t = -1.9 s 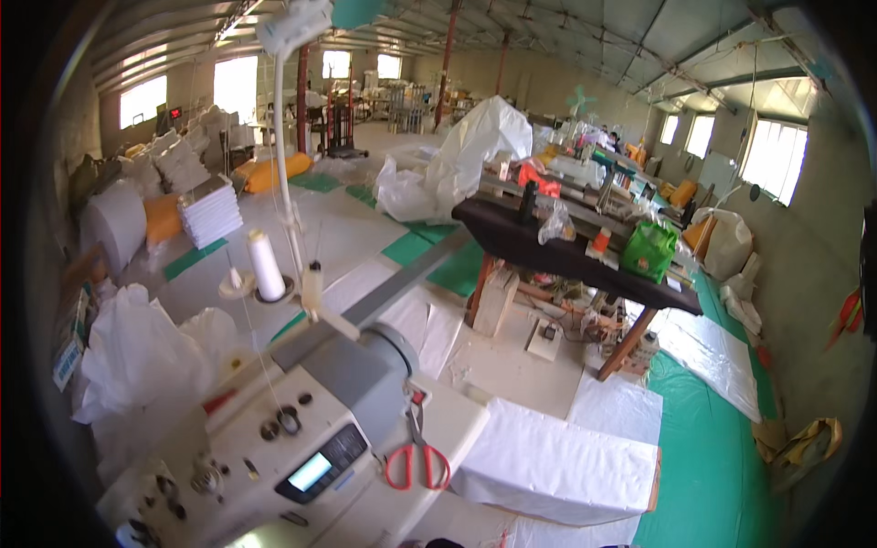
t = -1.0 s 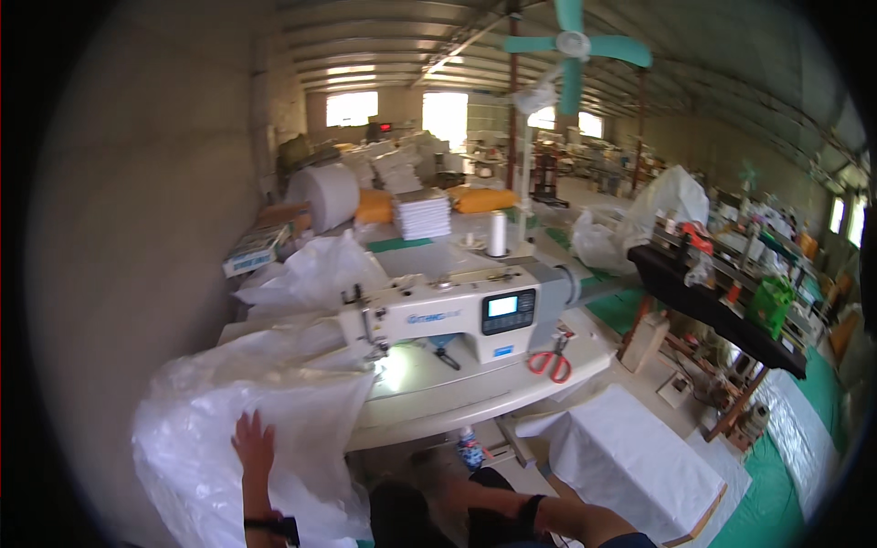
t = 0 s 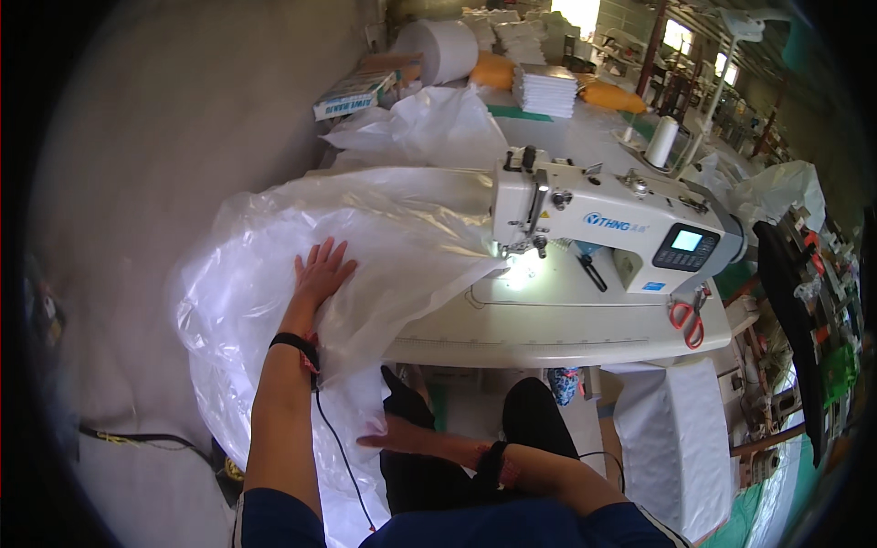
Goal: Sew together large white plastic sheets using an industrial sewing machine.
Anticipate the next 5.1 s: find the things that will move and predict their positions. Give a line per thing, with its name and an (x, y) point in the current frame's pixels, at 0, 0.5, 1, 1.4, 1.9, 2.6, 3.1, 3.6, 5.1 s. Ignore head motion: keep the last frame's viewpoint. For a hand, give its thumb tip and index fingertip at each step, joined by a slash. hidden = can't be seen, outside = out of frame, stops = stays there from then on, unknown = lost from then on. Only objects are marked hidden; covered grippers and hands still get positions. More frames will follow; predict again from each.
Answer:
large translucent plastic bag: (315, 315) (312, 336) (303, 360) (327, 335) (342, 367) (350, 354) (341, 344) (340, 325) (334, 329)
right hand: (360, 445)/(360, 409) (371, 487)/(362, 489) (401, 421)/(401, 415) (415, 446)/(408, 447) (503, 419)/(505, 405) (521, 398)/(512, 394) (498, 395)/(512, 362) (499, 366)/(503, 342) (476, 480)/(459, 479)

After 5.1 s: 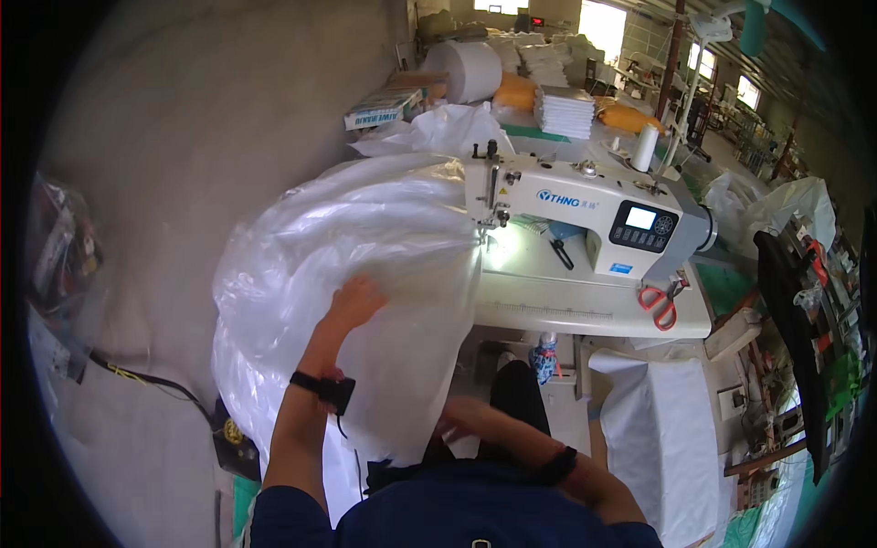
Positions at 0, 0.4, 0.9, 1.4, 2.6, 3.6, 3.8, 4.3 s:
large translucent plastic bag: (343, 301) (346, 321) (356, 311) (354, 292) (344, 253) (359, 266) (356, 269) (367, 275)
left hand: (385, 297)/(375, 281) (471, 443)/(462, 434) (462, 438)/(458, 432) (444, 444)/(437, 434) (363, 273)/(354, 256) (353, 321)/(331, 310) (418, 350)/(413, 325) (459, 374)/(465, 354)
right hand: (436, 420)/(424, 423) (462, 365)/(459, 362) (469, 362)/(464, 359) (459, 357)/(476, 329) (473, 303)/(479, 286) (478, 343)/(471, 338) (474, 344)/(468, 334) (482, 348)/(472, 339)

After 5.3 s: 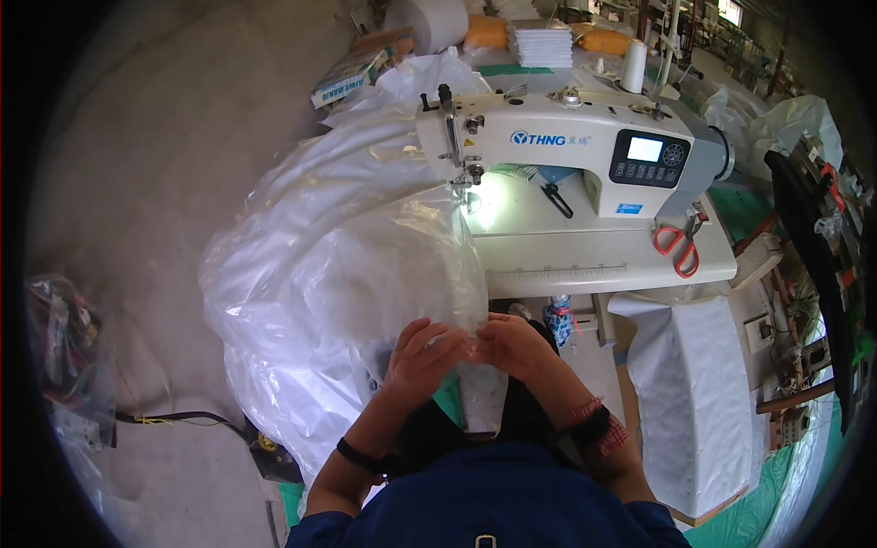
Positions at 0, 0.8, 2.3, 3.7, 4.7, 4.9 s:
left hand: (455, 359)/(464, 348) (430, 390)/(445, 406) (428, 350)/(429, 338) (450, 355)/(464, 318) (472, 323)/(465, 318) (473, 327)/(467, 316)
right hand: (481, 327)/(465, 322) (486, 321)/(475, 323) (463, 331)/(454, 325) (468, 326)/(458, 330) (475, 325)/(463, 327) (478, 324)/(465, 327)

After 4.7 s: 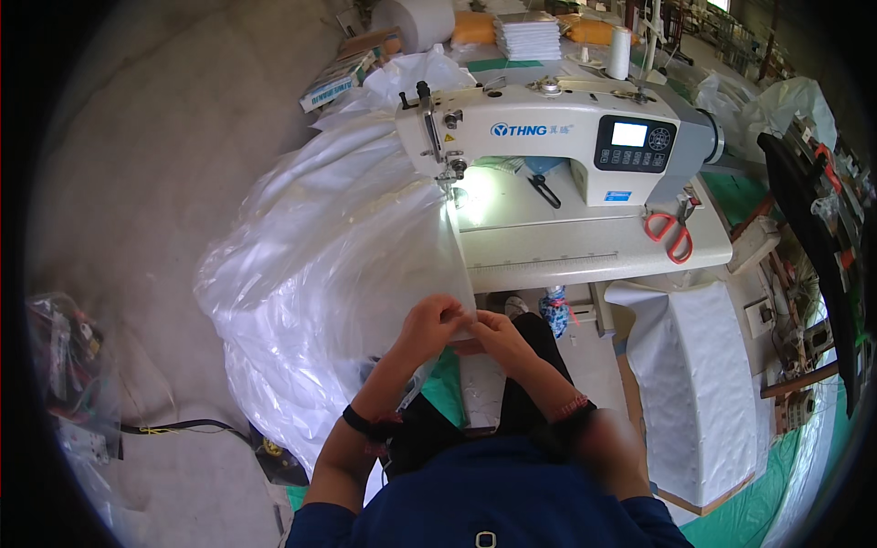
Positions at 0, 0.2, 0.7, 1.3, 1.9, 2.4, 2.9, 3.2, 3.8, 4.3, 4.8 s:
large translucent plastic bag: (329, 260) (325, 264) (320, 260) (294, 285) (290, 251) (289, 231) (280, 222) (280, 220) (288, 217) (281, 276) (308, 304)
left hand: (463, 318)/(456, 313) (464, 322)/(457, 311) (318, 343)/(319, 331) (405, 349)/(403, 321) (302, 327)/(306, 302) (315, 285)/(318, 264) (322, 255)/(326, 236) (321, 253)/(326, 232) (318, 238)/(318, 224) (383, 354)/(378, 345) (256, 291)/(219, 284)
right hand: (465, 320)/(454, 322) (468, 319)/(456, 323) (474, 317)/(463, 321) (474, 319)/(463, 312) (465, 306)/(466, 282) (464, 256)/(468, 235) (462, 225)/(465, 222) (455, 227)/(462, 216) (446, 245)/(449, 238) (394, 388)/(389, 356) (546, 356)/(535, 343)

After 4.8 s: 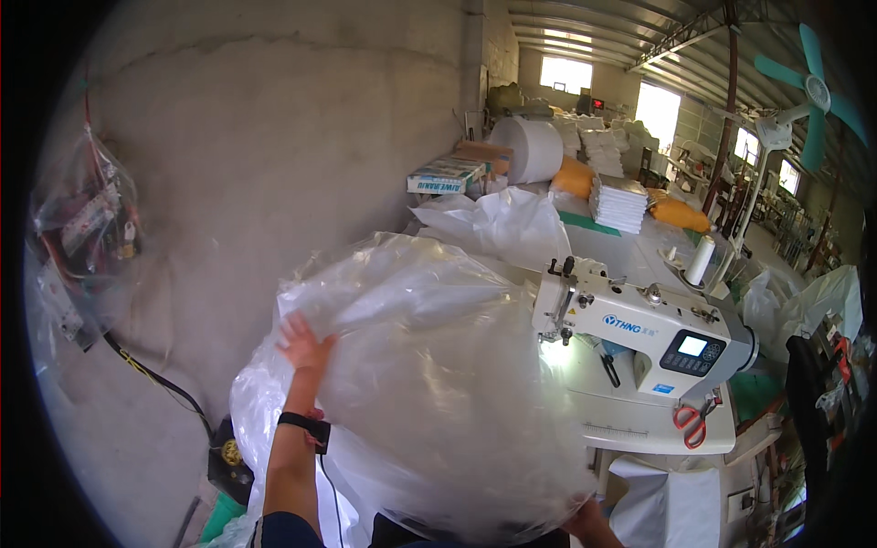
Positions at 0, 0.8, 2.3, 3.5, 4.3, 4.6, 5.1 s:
large translucent plastic bag: (411, 390) (369, 396) (486, 316) outside stops
white woven plastic sheet: (667, 507) (667, 507) outside (775, 522) (693, 508) (421, 350) (413, 433)
white woven plastic sheet: hidden hidden hidden outside outside (689, 534) (668, 541)
left hand: (329, 338)/(300, 311) (266, 326)/(259, 303) (484, 359)/(489, 347) (643, 509)/(674, 462) (540, 375)/(539, 372) (224, 274)/(231, 271) (278, 385)/(249, 376)
right hand: (564, 497)/(554, 486) (423, 481)/(420, 484) outside (662, 521)/(682, 491) outside unknown

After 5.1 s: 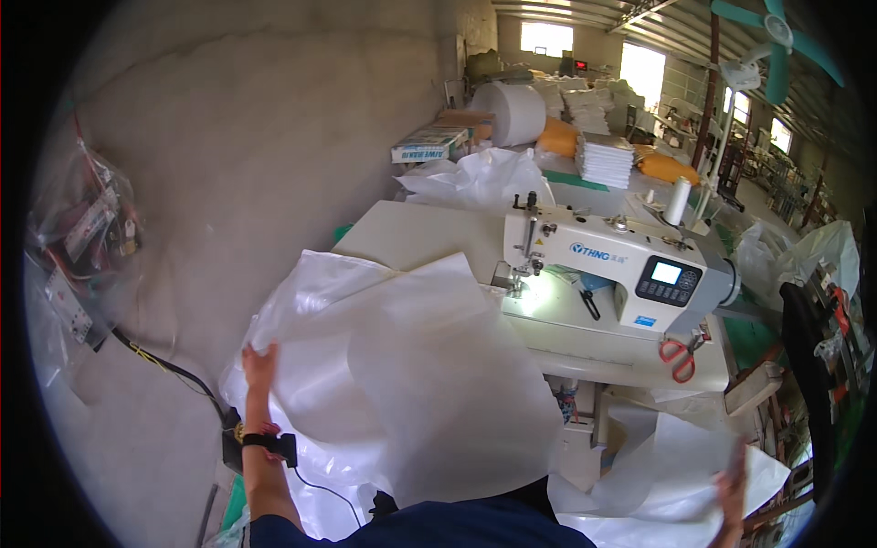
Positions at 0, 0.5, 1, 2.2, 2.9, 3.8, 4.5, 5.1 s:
large translucent plastic bag: (308, 493) (308, 493) (308, 493) (427, 337) (466, 327) stops
white woven plastic sheet: (404, 377) (427, 399) (311, 300) (358, 358) (351, 360) (376, 367) (382, 356) (387, 355)
left hand: (277, 346)/(251, 342) (362, 310)/(352, 289) (192, 284)/(189, 290) (405, 294)/(401, 280) (454, 305)/(452, 297) (408, 296)/(405, 293) (488, 289)/(484, 286) (490, 298)/(485, 292)
right hand: (716, 482)/(741, 449) (624, 521)/(626, 493) (677, 524)/(691, 513) (456, 363)/(476, 329) (440, 424)/(448, 403) (418, 386)/(420, 361) (449, 399)/(439, 408) (501, 357)/(505, 367)

